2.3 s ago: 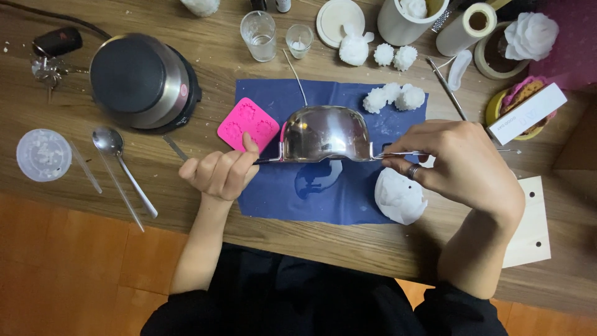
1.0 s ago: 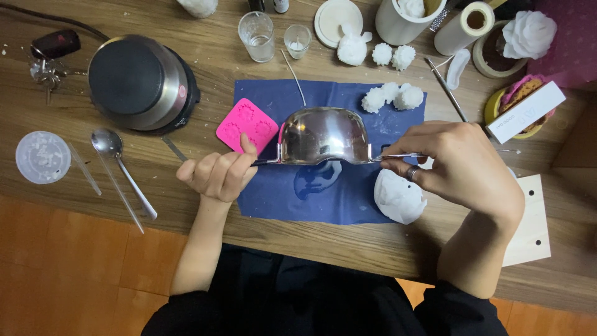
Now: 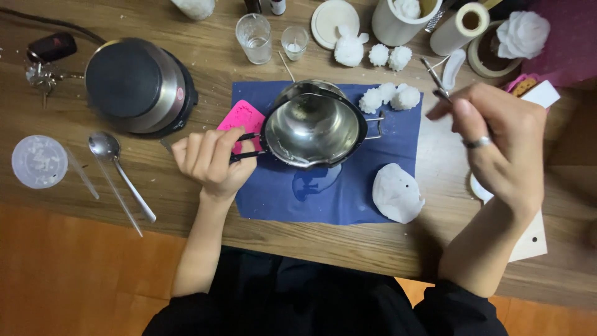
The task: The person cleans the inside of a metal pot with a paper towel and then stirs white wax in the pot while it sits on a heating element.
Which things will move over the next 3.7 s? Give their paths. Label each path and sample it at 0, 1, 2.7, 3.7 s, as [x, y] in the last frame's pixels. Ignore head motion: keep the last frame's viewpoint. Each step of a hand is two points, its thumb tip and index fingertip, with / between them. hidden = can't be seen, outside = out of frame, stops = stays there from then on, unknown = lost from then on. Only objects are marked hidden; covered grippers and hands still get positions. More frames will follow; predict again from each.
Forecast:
steel melting pot with black handle: [312, 128] [305, 134] [268, 100] [294, 131]
thin metal stirring spoon: [448, 97] [413, 158] [422, 170] [422, 170]
left hand: [221, 144]/[241, 132] [226, 139]/[236, 136] [243, 139]/[235, 122] [235, 144]/[238, 133]
right hand: [461, 97]/[433, 119] [393, 155]/[396, 150] outside outside

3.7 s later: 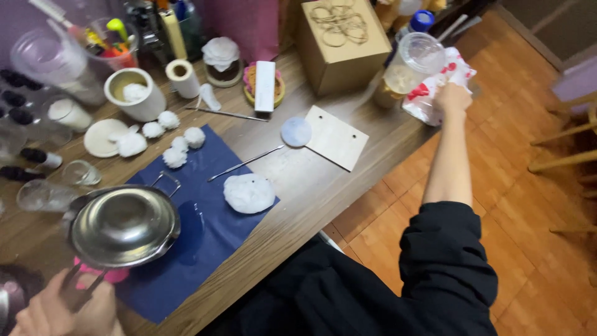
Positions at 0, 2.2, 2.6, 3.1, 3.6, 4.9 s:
steel melting pot with black handle: [124, 226] [110, 224] [118, 232] [117, 236] [125, 239] [106, 232]
white paper towel: [454, 79] [511, 33] [575, 43] [482, 54] [300, 105] [117, 256]
white and red tissue pack: [437, 89] [443, 80] [442, 105] stops
left hand: [73, 280]/[71, 270] [82, 217]/[75, 209] [59, 287]/[53, 285] [98, 287]/[82, 281] [66, 303]/[69, 287] [52, 303]/[55, 287]
right hand: [439, 87]/[447, 93] [577, 35]/outside outside [476, 40]/[470, 16] [333, 111]/[325, 85] [140, 263]/[146, 262]

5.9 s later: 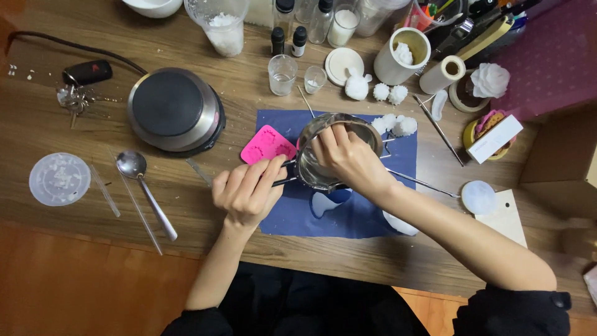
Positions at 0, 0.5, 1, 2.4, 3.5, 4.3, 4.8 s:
steel melting pot with black handle: [338, 150] [336, 148] [336, 151] [333, 155] [330, 154] [325, 148] [325, 149]
white paper towel: [319, 149] [306, 161] [307, 164] [309, 166] [314, 178] [373, 181] [362, 197]
left hand: [274, 159]/[280, 160] [276, 163]/[275, 162] [275, 160]/[276, 161] [261, 155]/[274, 158] [254, 156]/[270, 153] stops
right hand: [328, 137]/[328, 140] [317, 146]/[309, 141] [314, 153]/[312, 146] [340, 184]/[321, 177] [342, 198]/[327, 190] [396, 178]/[374, 171] [389, 191]/[365, 189]

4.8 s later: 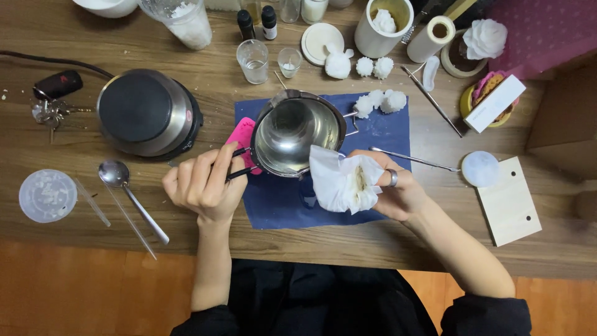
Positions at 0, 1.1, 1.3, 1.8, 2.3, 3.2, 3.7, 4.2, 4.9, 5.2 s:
white paper towel: [344, 181] [315, 162] [289, 154] [295, 136] [300, 119] [274, 160] [298, 177] [282, 144] [290, 157] [288, 167]
left hand: [220, 152]/[235, 149] [218, 153]/[234, 147] [223, 153]/[237, 148] [229, 152]/[242, 149] [237, 146]/[242, 150] [227, 145]/[233, 142] [227, 149]/[234, 144] [235, 148]/[240, 147] [229, 145]/[236, 146] [229, 146]/[236, 146]
right hand: [370, 173]/[348, 173] [369, 169]/[329, 154] [315, 162]/[289, 146] [292, 135]/[292, 131] [304, 134]/[301, 122] [308, 167]/[283, 158] [311, 179]/[296, 180] [311, 156]/[301, 157] [320, 173]/[315, 165] [320, 185]/[312, 174]

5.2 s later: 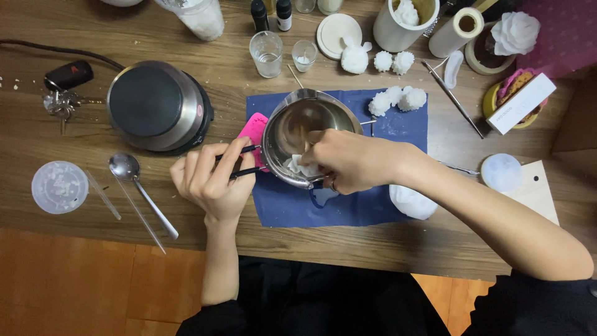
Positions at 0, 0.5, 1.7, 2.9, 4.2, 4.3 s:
steel melting pot with black handle: [312, 139] [303, 132] [272, 113] [292, 146] [308, 146] [310, 149]
white paper towel: [300, 165] [300, 166] [315, 204] [346, 171] [362, 191] [365, 193]
left hand: [240, 143]/[247, 143] [234, 144]/[240, 137] [219, 139]/[212, 127] [214, 162]/[221, 158] [228, 156]/[241, 158] [232, 159]/[244, 158]
right hand: [333, 186]/[325, 173] [312, 184]/[312, 172] [323, 211]/[317, 208] [358, 183]/[350, 174] [373, 194]/[364, 193] [370, 190]/[360, 189]

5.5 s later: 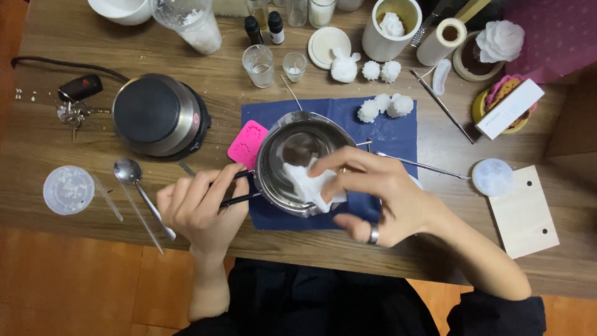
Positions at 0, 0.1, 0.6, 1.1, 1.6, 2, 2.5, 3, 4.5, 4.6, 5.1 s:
steel melting pot with black handle: [305, 164] [306, 164] [307, 166] [330, 178] [335, 186] [339, 187] [334, 181] [319, 171] [311, 160] stops
white paper towel: [312, 183] [312, 180] [315, 163] [315, 170] [315, 208] [310, 181] [308, 182] hidden [295, 186] [296, 192] [309, 218]
left hand: [231, 171]/[239, 168] [231, 171]/[238, 168] [230, 171]/[238, 172] [256, 177]/[264, 177] [254, 181]/[266, 183] [262, 181]/[273, 182] [254, 177]/[267, 177] [240, 172]/[255, 169] [229, 162]/[244, 159] stops
right hand: [330, 216]/[325, 206] [325, 207]/[329, 202] [330, 197]/[324, 190] [313, 169]/[311, 170] [349, 205]/[327, 199] [330, 197]/[321, 197] [330, 183]/[327, 184] [331, 163]/[325, 163] [318, 187]/[314, 188] [316, 194]/[315, 196] [318, 216]/[315, 213]

